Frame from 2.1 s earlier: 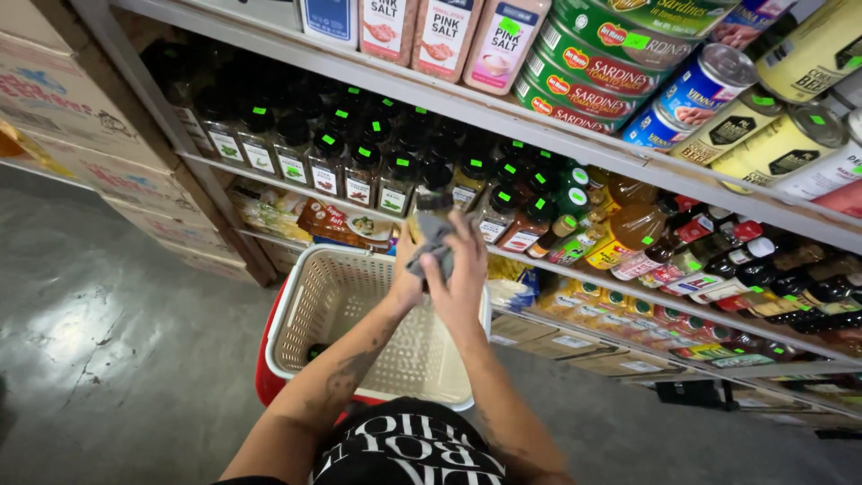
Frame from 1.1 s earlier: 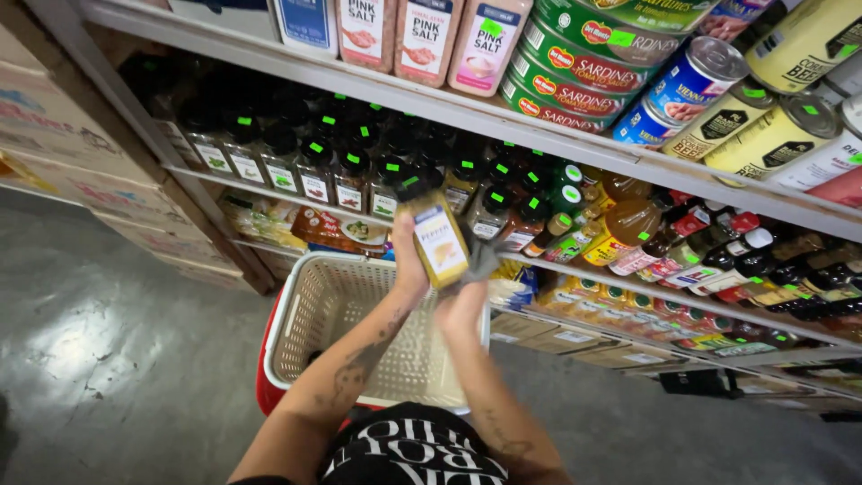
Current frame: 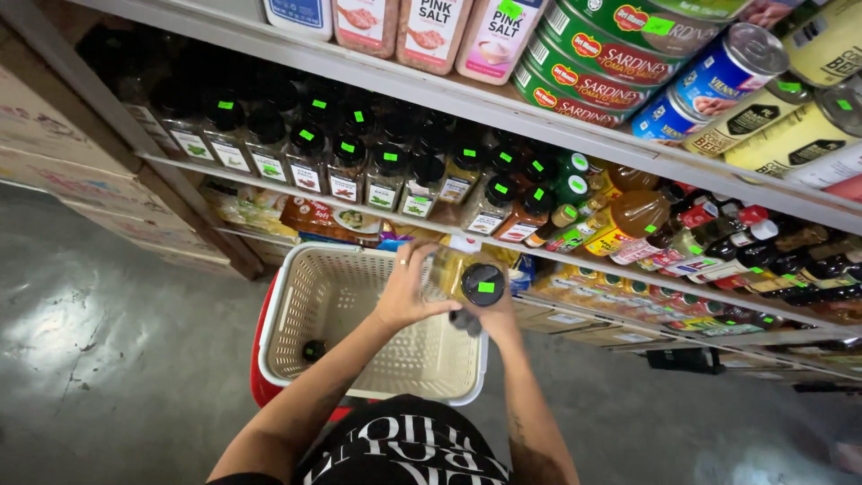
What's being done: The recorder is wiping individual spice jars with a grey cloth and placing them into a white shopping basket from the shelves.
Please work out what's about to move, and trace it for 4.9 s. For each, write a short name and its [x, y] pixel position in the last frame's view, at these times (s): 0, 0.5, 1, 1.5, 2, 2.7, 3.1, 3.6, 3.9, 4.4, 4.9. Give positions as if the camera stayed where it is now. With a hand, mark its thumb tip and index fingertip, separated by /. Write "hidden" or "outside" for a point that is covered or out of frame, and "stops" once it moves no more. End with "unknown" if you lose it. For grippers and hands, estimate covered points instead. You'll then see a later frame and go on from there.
grey cloth: [466, 321] [455, 290] [443, 259] [444, 262] [446, 265] hidden hidden hidden hidden [437, 279] [425, 292]
yellow lemon pepper jar: [465, 279] [459, 232] [460, 214] [460, 195] [458, 195] [461, 178] [464, 177] [463, 171] [463, 169] [470, 162] [470, 162]
left hand: [460, 305]/[434, 244] [438, 253]/[440, 223] [438, 240]/[429, 221] [443, 248]/[437, 222] [437, 251]/[437, 221] [444, 239]/[442, 208] [444, 237]/[444, 207] [442, 234]/[444, 202] [442, 231]/[440, 200] [436, 242]/[437, 209] [404, 269]/[409, 249]
right hand: [456, 301]/[476, 267] [459, 247]/[481, 218] [450, 237]/[483, 216] [446, 256]/[465, 230] [445, 260]/[459, 224] [447, 248]/[463, 208] [446, 245]/[463, 208] [441, 234]/[461, 200] [441, 233]/[463, 199] [441, 246]/[447, 211] [427, 266]/[433, 260]

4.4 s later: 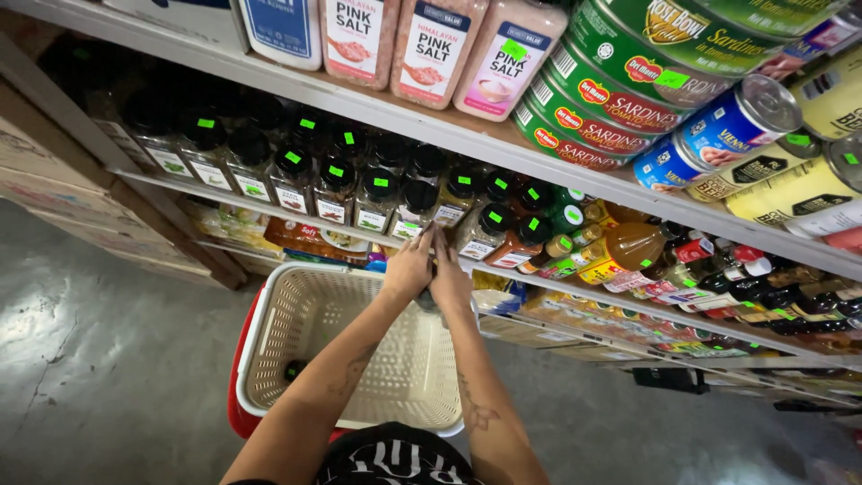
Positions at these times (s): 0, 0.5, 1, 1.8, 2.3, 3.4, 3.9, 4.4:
grey cloth: [427, 298] [415, 311] [361, 374] [369, 359] [395, 300] [462, 288] [459, 287] [456, 262]
yellow lemon pepper jar: [295, 369] [295, 369] [295, 369] [324, 338] [342, 318] [454, 297] [436, 298] [436, 284]
left hand: [428, 261]/[428, 227] [393, 287]/[399, 267] [342, 361]/[340, 367] [355, 358]/[336, 329] [378, 344]/[357, 302] [444, 240]/[444, 219] [451, 251]/[427, 219] [443, 244]/[420, 224]
right hand: [432, 265]/[439, 229] [417, 285]/[423, 279] [360, 349]/[371, 346] [361, 347]/[372, 337] [419, 291]/[398, 284] [462, 307]/[487, 256] [488, 266]/[485, 242] [447, 303]/[470, 261]

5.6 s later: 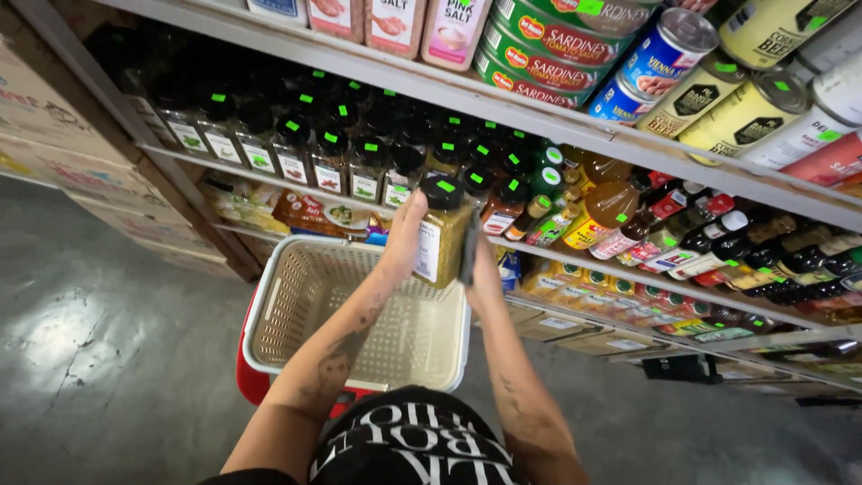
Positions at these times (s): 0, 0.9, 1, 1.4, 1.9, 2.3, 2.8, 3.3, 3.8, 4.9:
grey cloth: [469, 251] [466, 261] [468, 267] [482, 226] [463, 259] [451, 221] [457, 227] [445, 253] [430, 246] [453, 284]
yellow lemon pepper jar: [439, 233] [440, 234] [449, 232] [453, 254] [434, 235] [436, 246] [436, 239] [431, 214] [418, 215] [449, 233]
left hand: [420, 196]/[442, 194] [413, 201]/[439, 205] [427, 202]/[433, 214] [458, 242]/[448, 212] [413, 203]/[426, 212] [428, 214]/[429, 209] [417, 205]/[417, 200] [428, 208]/[413, 192] [409, 206]/[417, 200] [423, 199]/[440, 199]
right hand: [480, 231]/[476, 207] [475, 241]/[465, 226] [482, 245]/[464, 231] [500, 208]/[481, 193] [479, 228]/[461, 223] [475, 206]/[471, 197] [459, 220]/[478, 195] [460, 242]/[461, 225] [427, 244]/[444, 218] [478, 239]/[451, 228]

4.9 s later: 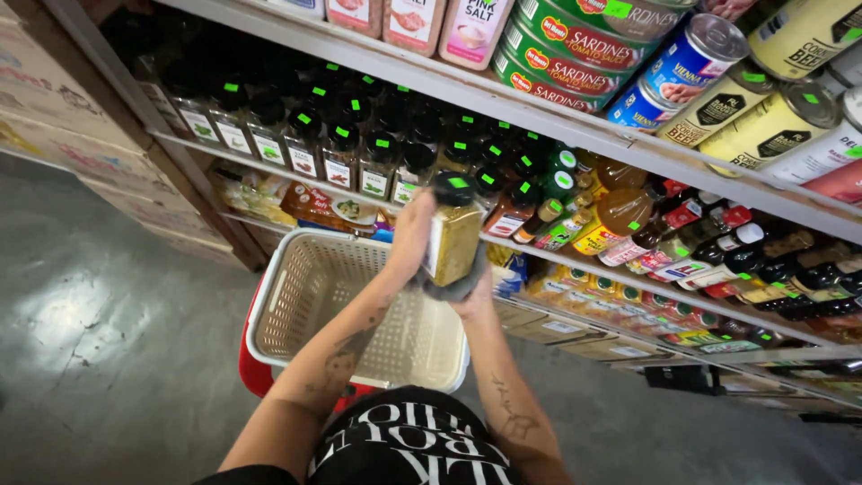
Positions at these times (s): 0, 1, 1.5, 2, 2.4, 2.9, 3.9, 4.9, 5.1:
grey cloth: [455, 283] [468, 257] [466, 238] [501, 219] [467, 207] [494, 222] hidden [443, 236] [440, 238]
yellow lemon pepper jar: [453, 232] [443, 227] [436, 210] [461, 243] [453, 228] [467, 247] [440, 206] [446, 186] [443, 187]
left hand: [428, 196]/[445, 196] [445, 207]/[439, 200] [397, 189]/[455, 189] [447, 210]/[457, 207] [439, 205]/[446, 207] [471, 245]/[457, 215] [419, 228]/[422, 198] [433, 215]/[425, 217] [433, 213]/[425, 215]
right hand: [483, 238]/[456, 226] [476, 242]/[470, 242] [433, 254]/[458, 224] [498, 202]/[499, 187] [468, 211]/[480, 180] [502, 211]/[498, 205] [438, 227]/[465, 200] [451, 220]/[461, 222] [451, 219]/[460, 223]

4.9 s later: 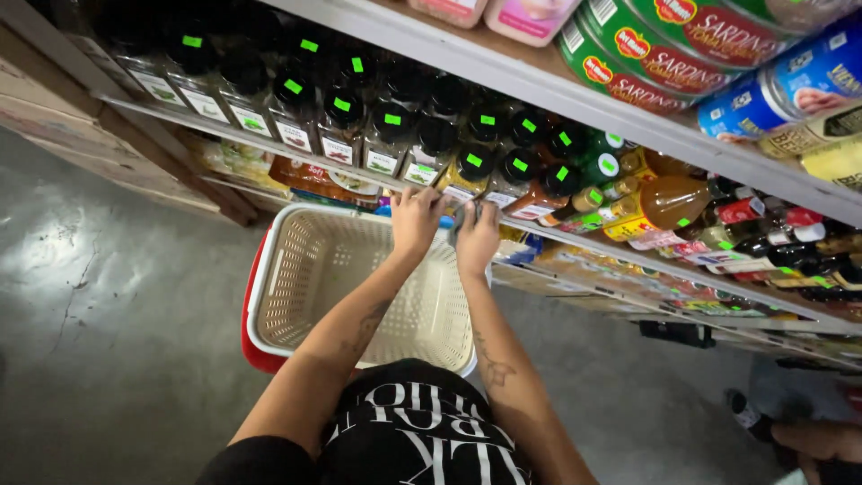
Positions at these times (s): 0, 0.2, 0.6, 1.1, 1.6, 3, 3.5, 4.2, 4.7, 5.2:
grey cloth: [458, 220] [454, 222] [453, 224] [451, 224] [450, 223] [550, 357] [564, 343] [599, 275] [542, 221] [557, 318]
white shopping basket: [366, 290] [366, 290] [366, 290] [366, 290] [366, 290] [441, 325] [449, 324] [478, 332] stops
red shopping basket: [250, 323] [250, 323] [250, 323] [250, 323] [250, 323] [329, 322] [336, 314] [402, 293] stops
black pepper jar: [509, 181] [509, 181] [509, 181] [509, 181] [509, 181] [509, 181] [509, 181] [509, 181] [514, 172] [521, 254]
red paprika jar: [544, 193] [544, 193] [544, 193] [544, 193] [544, 193] [544, 193] [544, 193] [544, 193] [551, 180] [561, 268]
left hand: [448, 199]/[438, 200] [448, 196]/[438, 197] [449, 195]/[437, 197] [447, 193]/[437, 193] [448, 192]/[438, 194] [325, 309]/[324, 293] [343, 310]/[334, 301] [430, 214]/[436, 188] [519, 172]/[535, 132] [517, 293]/[537, 244]
right hand: [468, 203]/[478, 203] [467, 201]/[477, 204] [465, 201]/[474, 206] [464, 199]/[473, 204] [464, 200]/[471, 203] [537, 347]/[562, 335] [550, 343]/[577, 329] [592, 269]/[593, 261] [539, 196]/[577, 156] [544, 315]/[583, 272]

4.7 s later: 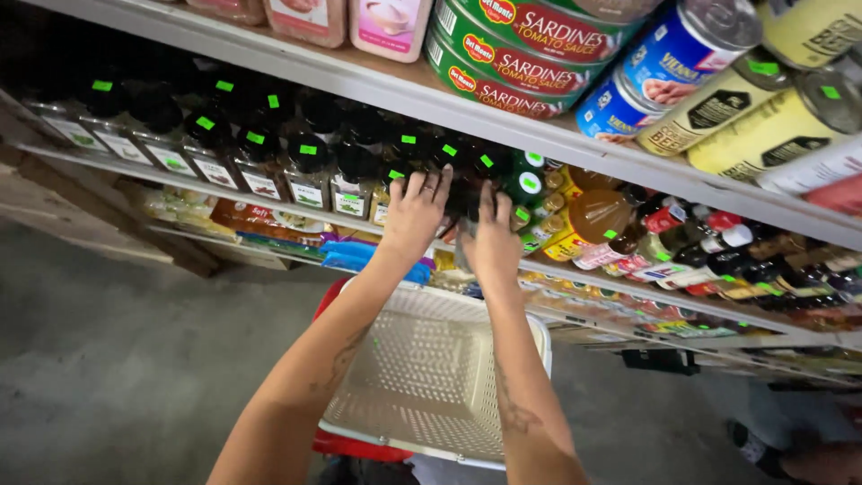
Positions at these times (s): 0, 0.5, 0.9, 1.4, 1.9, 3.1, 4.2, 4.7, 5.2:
grey cloth: [465, 249] [478, 346] [390, 385] [411, 333] [443, 251] [444, 279] hidden [373, 349] [401, 342]
black pepper jar: [428, 202] [423, 278] [362, 377] [348, 392] [354, 373] stops
red paprika jar: [467, 209] [480, 293] [401, 383] [384, 389] [382, 381] stops
black pepper jar: [443, 158] [443, 158] [443, 158] [443, 158] [430, 186] [427, 218] [347, 355] [346, 330] hidden
red paprika jar: [481, 167] [481, 167] [481, 167] [481, 167] [464, 196] [466, 224] [377, 350] [377, 335] hidden
left hand: [438, 203]/[445, 164] [432, 320]/[439, 267] [381, 385]/[378, 355] [366, 387]/[359, 371] [441, 220]/[441, 181] [425, 252]/[440, 223] [354, 358]/[359, 342] [360, 351]/[362, 332] [394, 337]/[398, 325]
right hand: [459, 226]/[489, 184] [468, 345]/[497, 295] [395, 397]/[399, 367] [382, 394]/[382, 381] [458, 227]/[468, 194] [453, 267]/[475, 241] [382, 359]/[388, 338] [380, 357]/[385, 339] [406, 325]/[411, 316]

